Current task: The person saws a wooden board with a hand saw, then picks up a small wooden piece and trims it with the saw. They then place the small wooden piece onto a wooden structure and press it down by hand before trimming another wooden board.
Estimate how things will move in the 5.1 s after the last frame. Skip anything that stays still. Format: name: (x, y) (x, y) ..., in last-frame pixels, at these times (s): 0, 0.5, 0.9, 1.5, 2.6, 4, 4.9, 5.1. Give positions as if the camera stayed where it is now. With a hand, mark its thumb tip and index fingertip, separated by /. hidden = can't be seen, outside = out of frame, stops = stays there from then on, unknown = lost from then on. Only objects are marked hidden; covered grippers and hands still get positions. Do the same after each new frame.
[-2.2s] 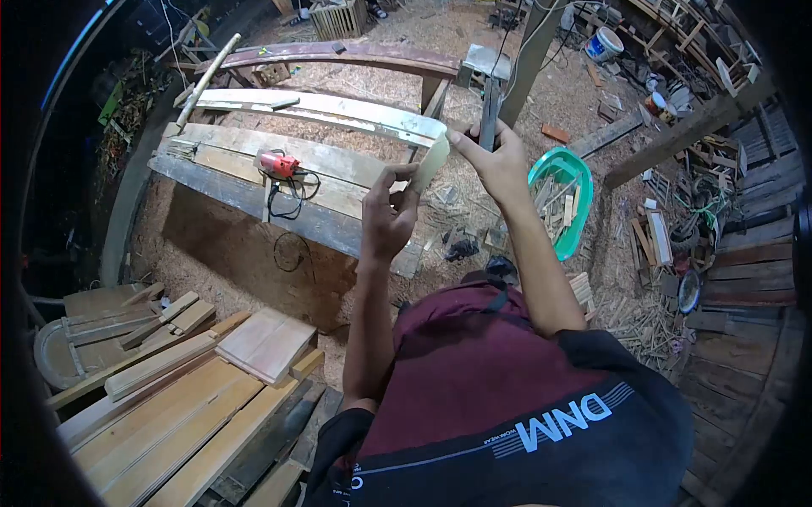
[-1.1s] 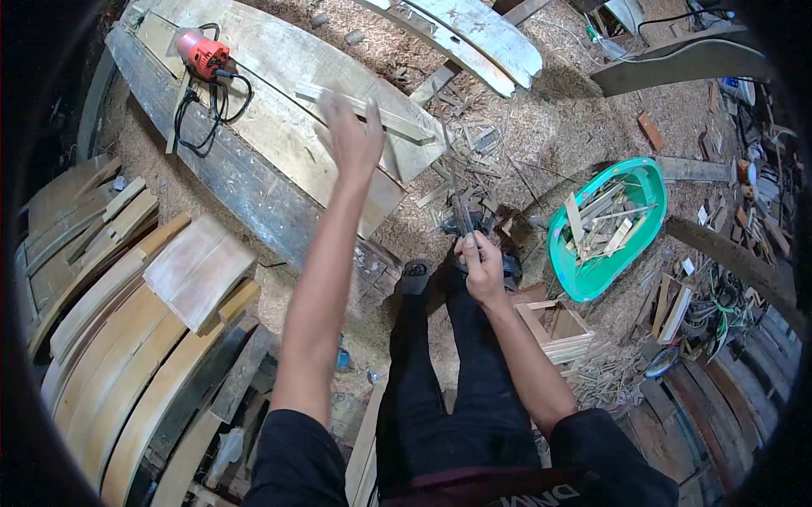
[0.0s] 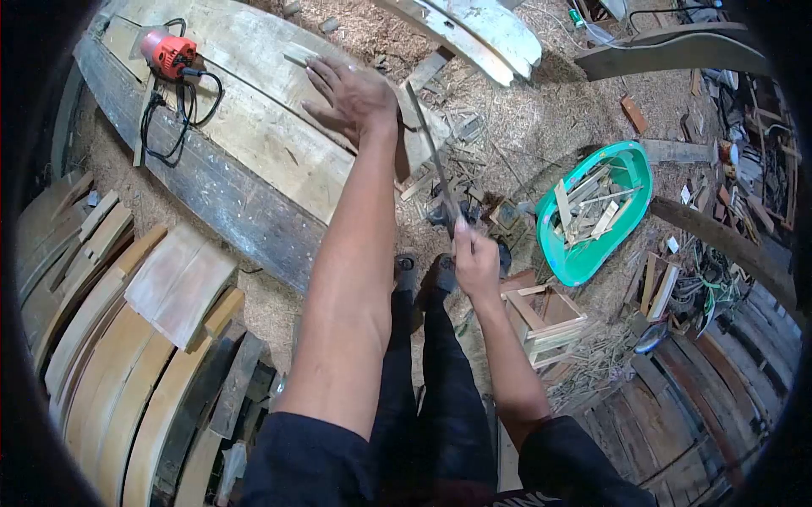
hand saw: (440, 175) (440, 164) (436, 156) (448, 188) (442, 172) (452, 189) (437, 150) (449, 174)
left hand: (362, 70)/(322, 58) (360, 68)/(320, 55) (358, 69)/(320, 56) (346, 63)/(306, 51) (348, 64)/(310, 53) (349, 60)/(312, 46) stops
right hand: (460, 220)/(457, 247) (462, 210)/(462, 235) (454, 201)/(455, 225) (467, 233)/(469, 256) (456, 232)/(461, 236) (461, 247)/(466, 259) (449, 206)/(455, 215) (463, 230)/(469, 245)

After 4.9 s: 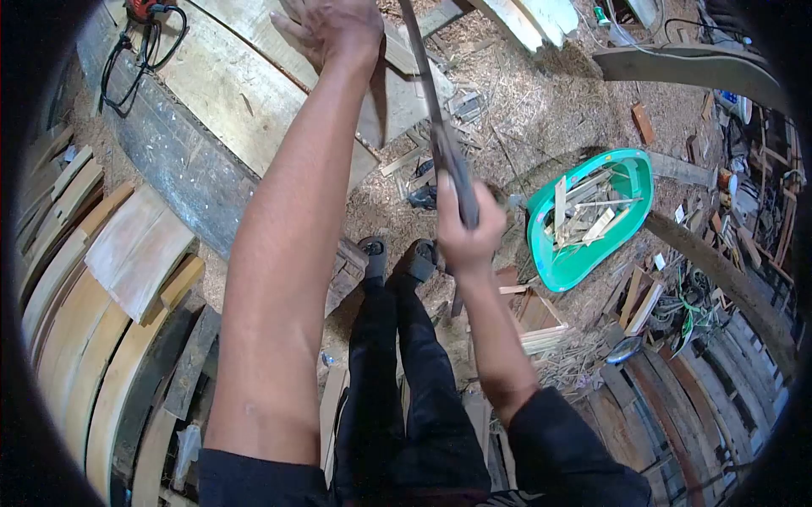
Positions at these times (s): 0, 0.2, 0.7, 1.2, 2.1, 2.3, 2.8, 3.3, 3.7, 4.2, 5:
hand saw: (434, 112) (446, 144) (443, 126) (443, 134) (452, 174) (437, 116) (449, 156) (436, 117) (451, 161) (438, 104) (453, 157)
right hand: (441, 187)/(447, 199) (456, 221)/(461, 241) (452, 204)/(458, 222) (453, 201)/(458, 218) (460, 257)/(462, 265) (453, 193)/(454, 215) (460, 241)/(461, 255) (445, 196)/(447, 210) (460, 237)/(462, 253) (451, 179)/(453, 198) (466, 227)/(464, 246)

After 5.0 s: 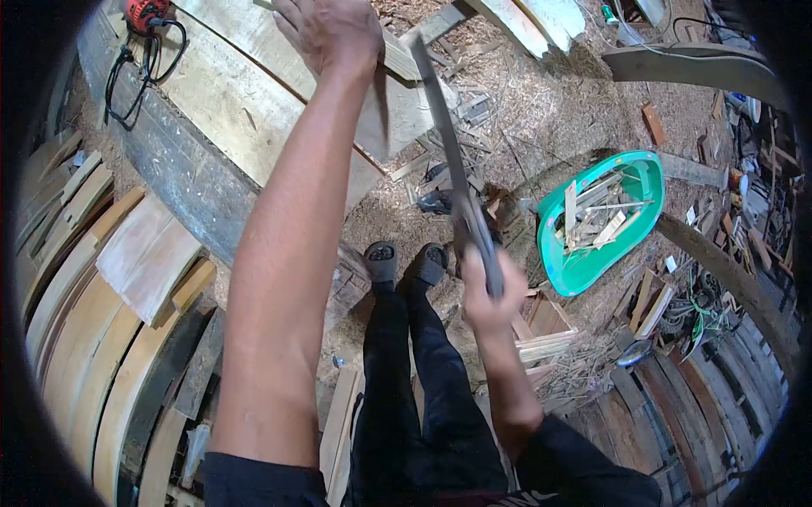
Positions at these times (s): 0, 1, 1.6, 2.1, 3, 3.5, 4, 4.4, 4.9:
hand saw: (457, 171) (446, 119) (429, 91) (457, 78) (446, 130) (435, 104) (471, 141) (428, 133) (435, 107)
left hand: (340, 1)/outside outside outside stops
right hand: (469, 243)/(468, 261) (471, 204)/(476, 228) (440, 173)/(448, 198) (473, 135)/(467, 177) (470, 226)/(476, 264) (458, 194)/(463, 244) (491, 229)/(483, 258) (453, 228)/(462, 255) (454, 187)/(454, 221)

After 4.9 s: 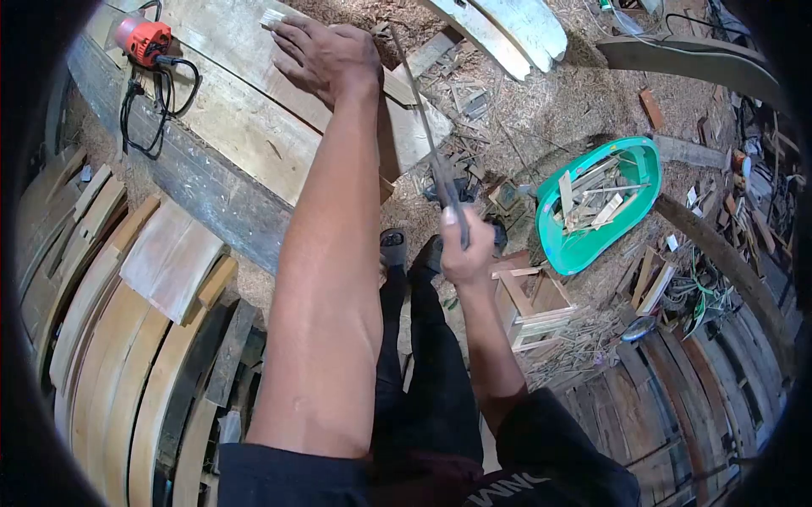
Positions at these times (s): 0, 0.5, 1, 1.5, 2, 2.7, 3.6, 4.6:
hand saw: (430, 142) (444, 133) (438, 154) (437, 156) (443, 158) (435, 142) (450, 192) (447, 187)
right hand: (447, 209)/(449, 231) (461, 215)/(461, 230) (457, 225)/(461, 241) (456, 236)/(459, 251) (464, 233)/(463, 246) (457, 208)/(456, 225) (471, 265)/(464, 278) (462, 257)/(462, 270)

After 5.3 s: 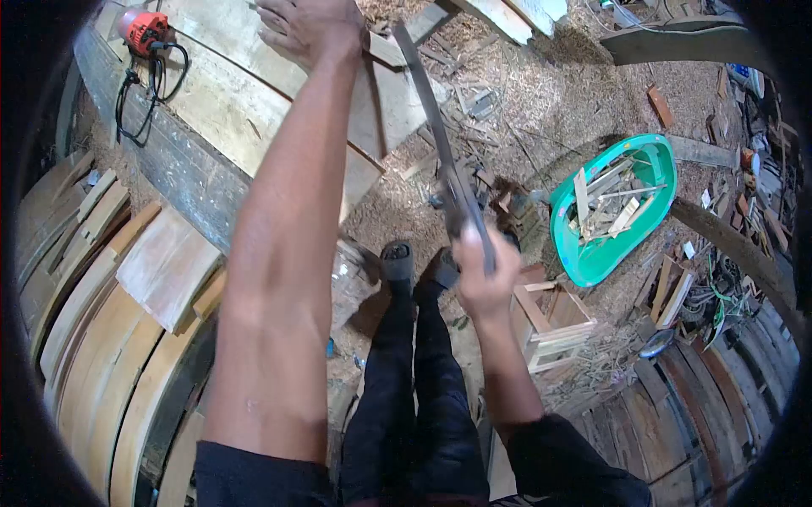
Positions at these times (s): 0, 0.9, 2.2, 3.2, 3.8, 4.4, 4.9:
hand saw: (443, 150) (427, 101) (416, 220) (408, 156) (415, 206) (427, 182) (428, 170)
small pale wooden board: (382, 49) (387, 47) (374, 80) (385, 82) (386, 89) (401, 88) (397, 86)
left hand: outside outside (341, 28)/(299, 8) (343, 45)/(306, 17) (345, 50)/(308, 21) (356, 59)/(318, 30) (356, 51)/(317, 25)
right hand: (465, 234)/(460, 240) (467, 144)/(457, 186) (416, 305)/(424, 297) (404, 233)/(404, 242) (403, 278)/(408, 291) (422, 253)/(427, 265) (421, 250)/(424, 257)

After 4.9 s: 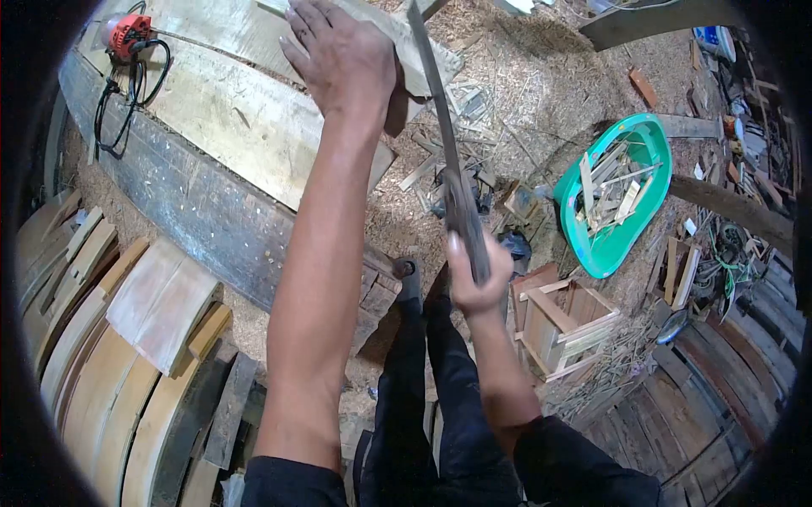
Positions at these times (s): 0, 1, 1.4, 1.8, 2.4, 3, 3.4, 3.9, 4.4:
hand saw: (449, 146) (454, 165) (463, 197) (461, 174) (464, 193) (451, 152) (461, 194) (457, 158) (449, 190)
right hand: (451, 240)/(455, 249) (457, 255)/(461, 267) (471, 289)/(470, 288) (473, 269)/(474, 275) (472, 280)/(473, 288) (457, 247)/(462, 257) (465, 274)/(465, 281) (459, 255)/(460, 272) (450, 271)/(449, 276)

